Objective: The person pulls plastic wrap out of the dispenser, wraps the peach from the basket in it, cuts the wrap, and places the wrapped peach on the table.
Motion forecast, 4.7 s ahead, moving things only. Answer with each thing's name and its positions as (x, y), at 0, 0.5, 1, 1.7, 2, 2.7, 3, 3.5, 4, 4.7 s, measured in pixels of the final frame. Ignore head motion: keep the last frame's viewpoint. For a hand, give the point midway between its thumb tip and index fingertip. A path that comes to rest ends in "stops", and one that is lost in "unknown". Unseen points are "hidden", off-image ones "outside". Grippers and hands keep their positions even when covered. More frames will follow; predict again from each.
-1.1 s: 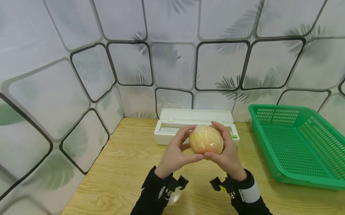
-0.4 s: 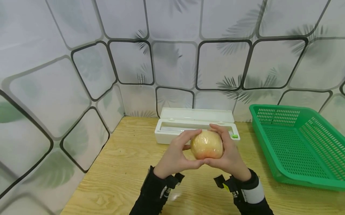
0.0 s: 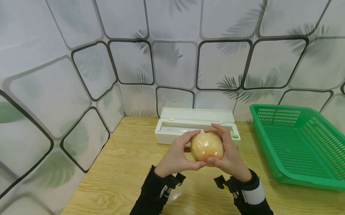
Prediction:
plastic-wrapped peach: (207, 148) (202, 143) (195, 130) (199, 133) (200, 134) (203, 138) (203, 137) (201, 136) (200, 138) (203, 144)
left hand: (203, 146) (198, 139) (189, 129) (194, 132) (195, 133) (196, 136) (197, 135) (194, 134) (194, 136) (199, 141)
right hand: (208, 141) (223, 127) (212, 131) (206, 136) (206, 137) (206, 138) (206, 137) (204, 136) (204, 138) (204, 143)

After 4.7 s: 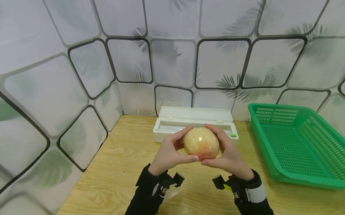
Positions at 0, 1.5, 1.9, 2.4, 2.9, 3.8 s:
plastic-wrapped peach: (201, 143) (201, 134) (199, 137) (197, 145) (196, 150) (197, 160)
left hand: (197, 140) (190, 136) (188, 137) (189, 143) (188, 150) (189, 157)
right hand: (202, 142) (214, 136) (210, 138) (206, 144) (201, 150) (202, 159)

